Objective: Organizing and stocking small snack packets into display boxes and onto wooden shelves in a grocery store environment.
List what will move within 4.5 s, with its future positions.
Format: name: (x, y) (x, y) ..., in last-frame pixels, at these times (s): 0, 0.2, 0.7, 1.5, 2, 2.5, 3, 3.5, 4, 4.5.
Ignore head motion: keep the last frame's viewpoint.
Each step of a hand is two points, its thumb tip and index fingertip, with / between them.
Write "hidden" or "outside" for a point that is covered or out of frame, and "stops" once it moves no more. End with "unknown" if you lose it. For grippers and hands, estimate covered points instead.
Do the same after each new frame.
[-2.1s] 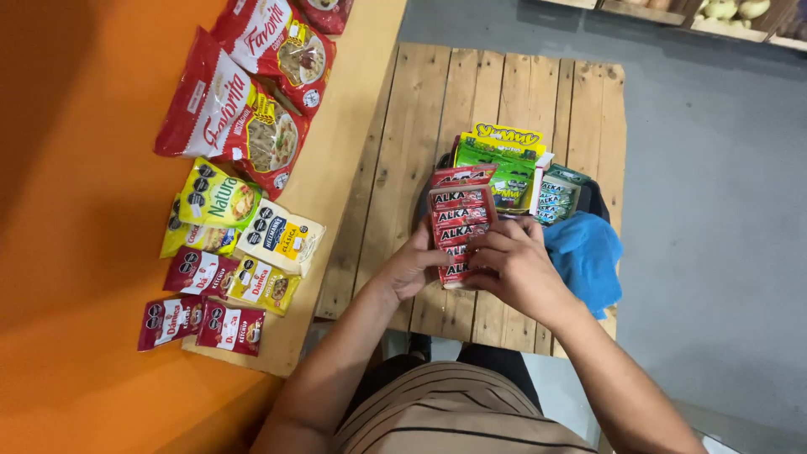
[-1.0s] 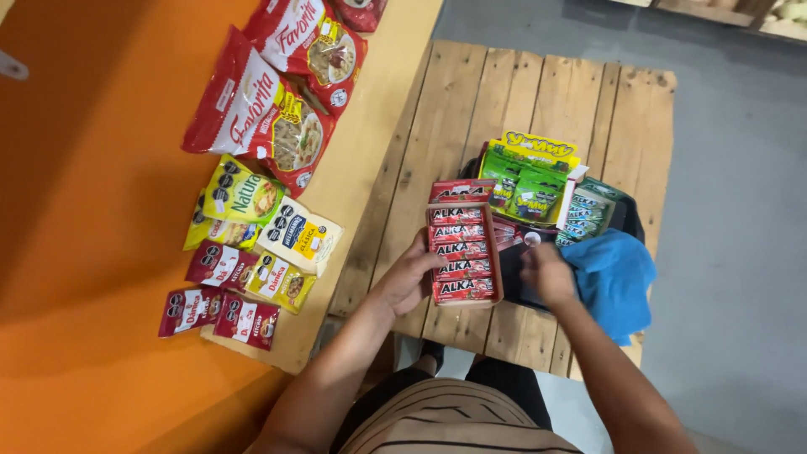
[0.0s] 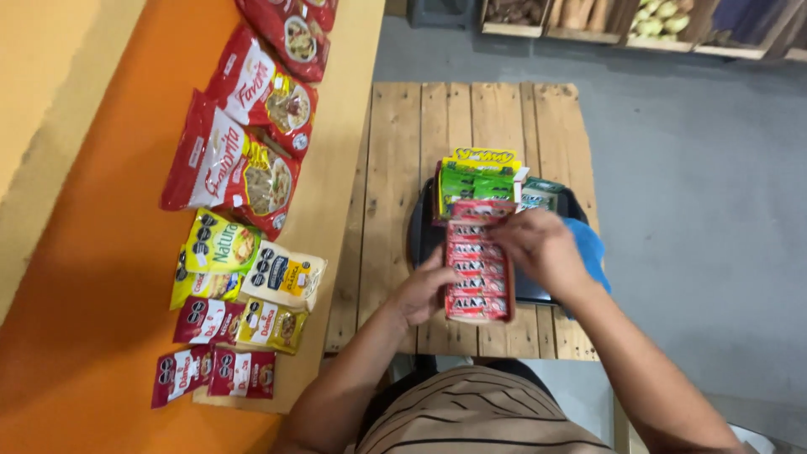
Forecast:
red Alka display box: (478, 265) (417, 246) (411, 244) (494, 262) (506, 259) (413, 244) (433, 259) (452, 256) (503, 255) (462, 255)
red Alka candy pack: (474, 231) (529, 190) stops
red Alka candy pack: hidden hidden (465, 221) (484, 246) (518, 244) (530, 209) stops
red Alka candy pack: hidden hidden hidden hidden hidden hidden (460, 220) (517, 200) (545, 233) (526, 228)
left hand: (463, 278)/(464, 246) (406, 264)/(400, 232) (401, 263)/(391, 236) (471, 280)/(473, 245) (488, 279)/(488, 237) (408, 273)/(388, 230) (426, 281)/(399, 244) (441, 284)/(425, 244) (491, 265)/(480, 234) (432, 240)/(440, 233)
right hand: (498, 239)/(494, 239) (494, 231)/(491, 228) (462, 246)/(448, 239) (506, 248)/(510, 236) (512, 257)/(512, 243) (479, 240)/(475, 236) (454, 235)/(454, 235) (513, 223)/(533, 207) (515, 262)/(517, 253) (480, 264)/(479, 258)

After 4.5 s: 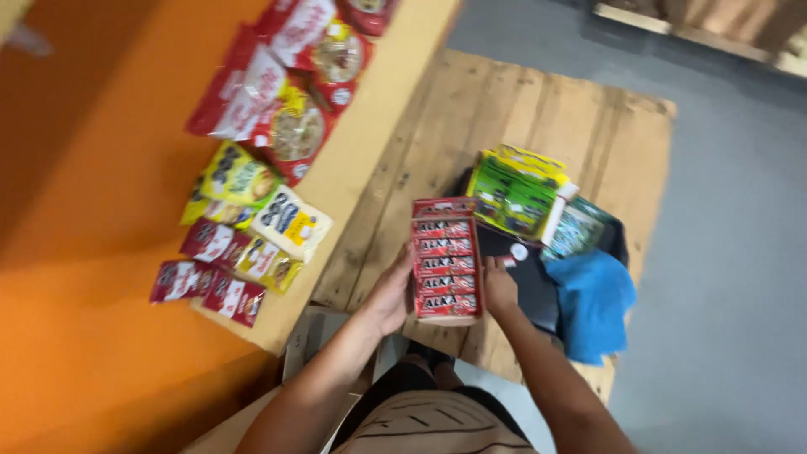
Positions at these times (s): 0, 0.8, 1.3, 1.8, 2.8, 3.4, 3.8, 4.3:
red Alka display box: (445, 264) (477, 274) (487, 273) (447, 252) (468, 240) (531, 274) (521, 257) (519, 246)
red Alka candy pack: (493, 265) (450, 342) (469, 348) (538, 370) stops
red Alka candy pack: (508, 262) hidden hidden (500, 264) (554, 300) (534, 355) (536, 346) (536, 346)
left hand: (416, 241)/(434, 234) (444, 247)/(475, 244) (474, 295)/(471, 251) (424, 240)/(429, 225) (443, 229)/(456, 211) (527, 277)/(524, 236) (509, 303)/(498, 222) (496, 308)/(496, 224)
right hand: (483, 273)/(485, 267) (480, 313)/(496, 307) (484, 311)/(482, 307) (487, 285)/(483, 279) (556, 304)/(584, 291) (552, 349)/(557, 320) (556, 319)/(572, 284) (561, 324)/(570, 250)

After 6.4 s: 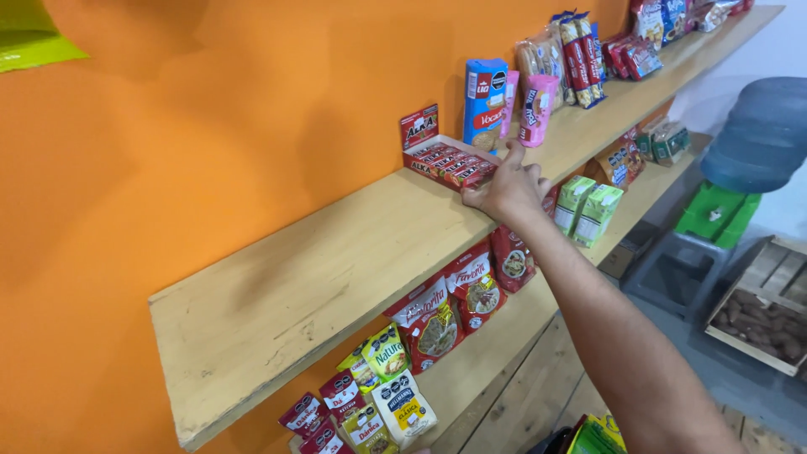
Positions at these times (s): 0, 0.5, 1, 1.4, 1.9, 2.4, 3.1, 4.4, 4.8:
right hand: (459, 192)/(512, 149) (642, 364)/(678, 315) outside outside outside outside outside outside outside

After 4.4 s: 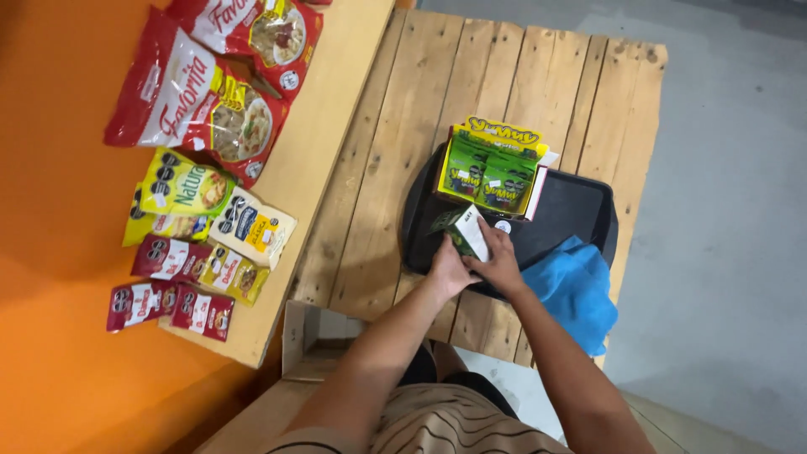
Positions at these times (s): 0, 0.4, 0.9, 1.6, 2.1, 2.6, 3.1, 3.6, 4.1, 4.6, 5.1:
green Alka display box: (464, 232) (484, 230) (511, 246) (532, 215) (596, 239) (570, 262) (552, 269) (522, 287) (503, 243) (518, 242) (443, 211)
blue cloth: (574, 290) (574, 290) (574, 290) (528, 299) (615, 277) (578, 304) (588, 273) (538, 328) (510, 299) (495, 353) (582, 250)
left hand: (446, 227)/(465, 233) (447, 234)/(436, 240) (502, 229)/(493, 215) (514, 245)/(505, 252) (584, 233)/(562, 230) (524, 200)/(563, 211) (536, 242)/(546, 235) (545, 236)/(556, 195) (501, 219)/(552, 250) (503, 246)/(517, 194) (419, 201)/(452, 209)
right hand: (462, 257)/(480, 217) (474, 261)/(496, 214) (574, 244)/(517, 235) (515, 321)/(547, 288) (583, 277)/(594, 257) (576, 299)/(570, 275) (580, 296)/(613, 266) (545, 272)/(553, 236) (515, 236)/(519, 197) (476, 296)/(467, 273) (589, 229)/(602, 208)

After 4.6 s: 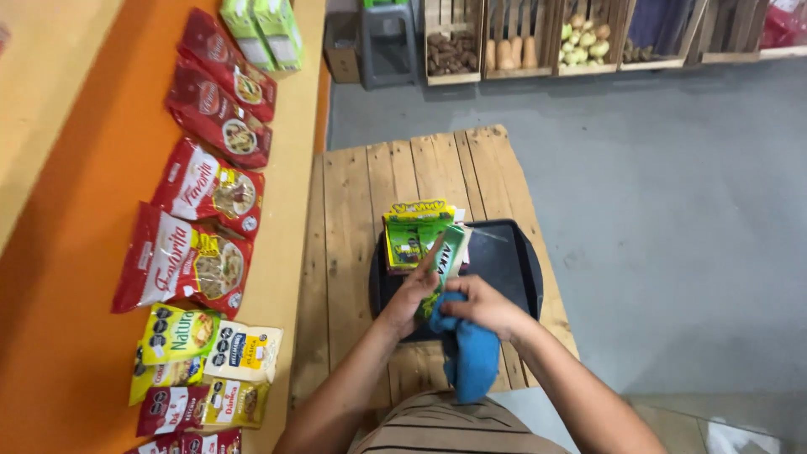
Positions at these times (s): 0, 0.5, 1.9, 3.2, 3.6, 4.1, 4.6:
green Alka display box: (446, 262) (393, 267) (420, 301) (379, 309) (382, 300) (428, 307) (396, 311)
blue cloth: (468, 348) (512, 270) (484, 257) stops
green Alka candy pack: hidden hidden (410, 300) (383, 278) stops
green Alka candy pack: hidden hidden hidden (438, 294) (446, 278) (412, 306) (382, 293)
left hand: (438, 268)/(436, 236) (374, 264)/(401, 265) (399, 303)/(419, 298) (362, 308)/(382, 303) (374, 298)/(395, 287) (409, 320)/(430, 315) (379, 309)/(405, 298)
right hand: (437, 310)/(424, 297) (507, 252)/(509, 235) (420, 306)/(416, 296) (442, 314)/(436, 309) (451, 289)/(444, 269) (428, 320)/(429, 315) (446, 277)/(448, 277)

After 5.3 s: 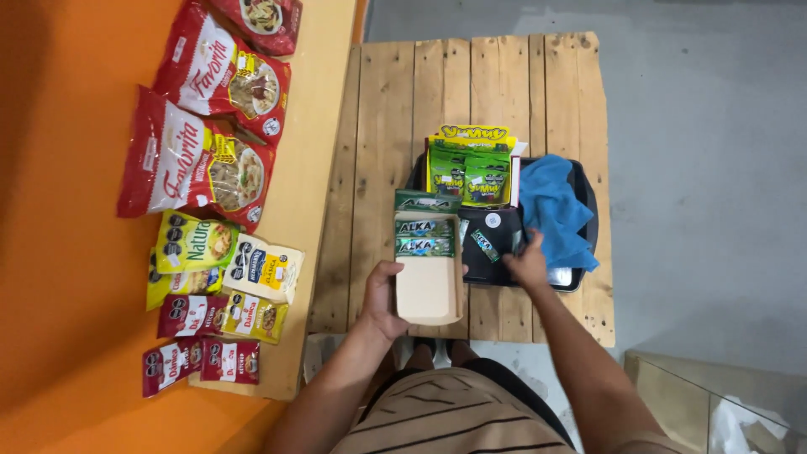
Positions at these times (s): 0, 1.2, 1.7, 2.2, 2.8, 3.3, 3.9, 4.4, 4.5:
green Alka display box: (427, 261) (456, 248) (453, 276) (388, 260) (423, 241) (455, 236) (354, 252) (368, 259) (376, 253)
green Alka candy pack: (517, 246) (422, 303) (411, 299) (330, 256) stops
green Alka candy pack: (485, 245) (485, 245) (485, 245) (485, 245) (495, 238) (444, 275) (348, 273) stops
green Alka candy pack: hidden hidden hidden hidden hidden hidden (454, 239) (472, 240) (471, 234)
left hand: (410, 263)/(447, 250) (430, 261)/(457, 255) (425, 279)/(450, 286) (363, 247)/(408, 242) (379, 224)/(439, 216) (406, 226)/(464, 213) (308, 243)/(363, 223) (324, 251)/(375, 230) (333, 243)/(386, 227)
right hand: (502, 257)/(527, 233) (434, 312)/(440, 273) (436, 293)/(445, 294) (510, 249)/(510, 247) (494, 257)/(507, 238) (474, 282)/(466, 270) (467, 231)/(461, 224) (476, 250)/(482, 235) (478, 246)/(483, 226)

